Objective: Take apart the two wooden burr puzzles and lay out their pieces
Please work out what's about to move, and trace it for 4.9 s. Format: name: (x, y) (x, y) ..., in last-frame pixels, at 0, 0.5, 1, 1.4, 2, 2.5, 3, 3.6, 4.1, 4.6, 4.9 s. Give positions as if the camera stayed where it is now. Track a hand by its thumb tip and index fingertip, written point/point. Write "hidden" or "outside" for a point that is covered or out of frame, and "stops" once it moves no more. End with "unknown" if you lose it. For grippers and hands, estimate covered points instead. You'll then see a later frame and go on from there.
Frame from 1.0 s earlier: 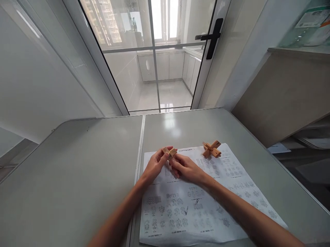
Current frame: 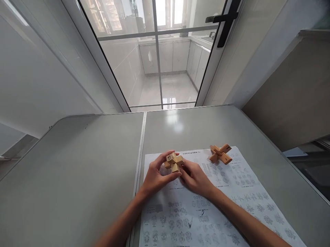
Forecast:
light wooden burr puzzle: (174, 162) (174, 164) (175, 168) (177, 168) (177, 168) (177, 168) (178, 167) (179, 164) (177, 169) stops
left hand: (181, 174)/(175, 152) (181, 175)/(175, 154) (183, 181)/(177, 156) (185, 181)/(178, 157) (184, 180)/(178, 157) (184, 179)/(179, 157) (175, 162)/(178, 163) (186, 181)/(175, 153) (184, 176)/(179, 158) stops
right hand: (177, 168)/(180, 174) (177, 168)/(180, 174) (177, 172)/(179, 174) (179, 173)/(179, 171) (179, 171)/(179, 172) (180, 170)/(180, 171) (177, 176)/(179, 153) (184, 162)/(176, 166) (181, 165)/(173, 170) stops

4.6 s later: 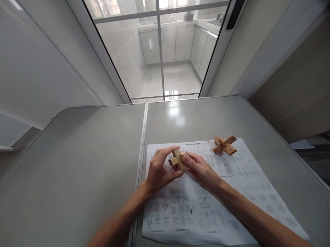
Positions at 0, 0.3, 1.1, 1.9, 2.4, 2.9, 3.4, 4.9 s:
light wooden burr puzzle: (178, 160) (178, 160) (177, 157) (178, 159) (174, 154) hidden hidden hidden
light notched wooden piece: hidden hidden hidden hidden (174, 152) (159, 144) stops
light notched wooden piece: hidden hidden hidden hidden hidden (174, 152) (175, 151) (181, 163)
left hand: (186, 167)/(180, 149) (185, 166)/(180, 149) (187, 169)/(177, 147) (188, 173)/(180, 148) (181, 162)/(175, 144) (165, 147)/(156, 137) (167, 153)/(160, 137) (182, 167)/(181, 168)
right hand: (182, 155)/(173, 162) (182, 156)/(174, 162) (183, 158)/(179, 152) (186, 158)/(182, 157) (182, 160)/(179, 157) (184, 151)/(182, 148) (186, 150)/(182, 148) (182, 157)/(183, 152)

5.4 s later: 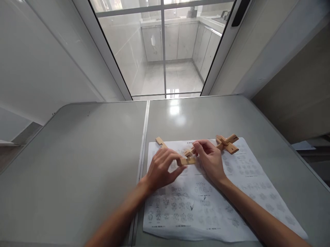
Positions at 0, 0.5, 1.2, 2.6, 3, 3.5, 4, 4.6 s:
light notched wooden piece: (187, 161) (156, 151) (158, 149) (152, 147) stops
light notched wooden piece with mark: (191, 152) (185, 155) (184, 154) (159, 142) stops
left hand: (184, 165)/(181, 163) (153, 139)/(152, 146) (170, 152)/(164, 139) (166, 146)/(153, 133) (180, 164)/(176, 168) stops
right hand: (194, 142)/(193, 146) (184, 149)/(184, 146) (185, 150)/(182, 144) (184, 153)/(179, 149) (184, 154)/(180, 153) (184, 152)/(180, 154) (221, 130)/(197, 136) (206, 136)/(200, 136)

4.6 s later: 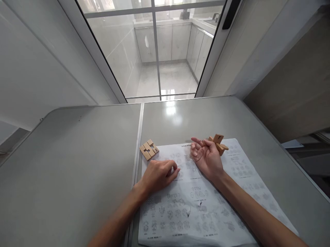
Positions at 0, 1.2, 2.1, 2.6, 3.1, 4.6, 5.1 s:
dark wooden burr puzzle: (218, 144) (176, 168) (171, 162) (171, 164) (172, 162) stops
left hand: (177, 169)/(174, 172) (184, 192)/(178, 154) (180, 181)/(171, 152) (180, 183)/(172, 153) unknown
right hand: (201, 139)/(195, 139) (179, 170)/(179, 174) (179, 165)/(176, 170) (179, 165)/(178, 172) (179, 162)/(178, 168) (178, 174)/(176, 153) (178, 172)/(173, 156)

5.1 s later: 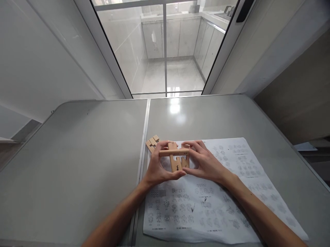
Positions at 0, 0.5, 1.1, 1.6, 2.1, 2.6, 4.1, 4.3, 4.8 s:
dark slotted wooden piece: (175, 158) (179, 162) (182, 166) (177, 163) (178, 160) (180, 161) (183, 157) (179, 148) (176, 155)
dark wooden piece with closed slot: (174, 152) (178, 156) (181, 153) (184, 148) (189, 165) (196, 164) (223, 145) (205, 141) (200, 161)
left hand: (187, 175)/(173, 145) (191, 180)/(177, 148) (192, 194)/(182, 151) (179, 152)/(177, 154) (183, 158)/(182, 167) (185, 160)/(181, 169) (179, 155)/(178, 166) (178, 153)/(181, 153) (176, 157)/(176, 149)
right hand: (183, 168)/(178, 152) (189, 158)/(185, 158) (191, 154)/(189, 156) (192, 153)/(190, 155) (192, 155)/(179, 155) (192, 157)/(182, 156) (215, 142)/(207, 147) (207, 136)/(199, 141) (195, 144)/(207, 158)

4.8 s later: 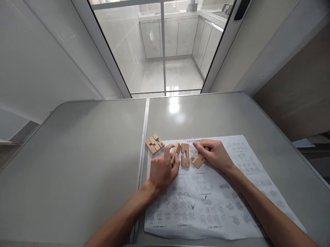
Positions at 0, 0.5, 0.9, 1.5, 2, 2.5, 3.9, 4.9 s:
dark slotted wooden piece: (185, 155) (185, 155) (186, 156) (185, 158) (184, 162) (156, 168) (157, 166) (155, 164)
dark slotted wooden piece: (176, 154) (178, 154) (179, 156) (178, 158) (166, 159) (153, 159) (156, 156) (155, 155)
dark wooden piece with closed slot: (200, 158) (196, 161) (193, 159) (190, 158) (187, 160) hidden (157, 171) (155, 173)
left hand: (176, 155)/(175, 148) (178, 157)/(176, 151) (187, 164)/(184, 153) (191, 167)/(184, 148) (193, 169)/(192, 147) (165, 184)/(189, 175) (164, 186)/(175, 181) (135, 127)/(136, 128)
right hand: (194, 143)/(206, 156) (191, 145)/(194, 151) (191, 145)/(189, 146) (190, 146)/(183, 145) (197, 139)/(193, 139) (195, 143)/(192, 143) (194, 145)/(190, 146) (192, 145)/(189, 147)

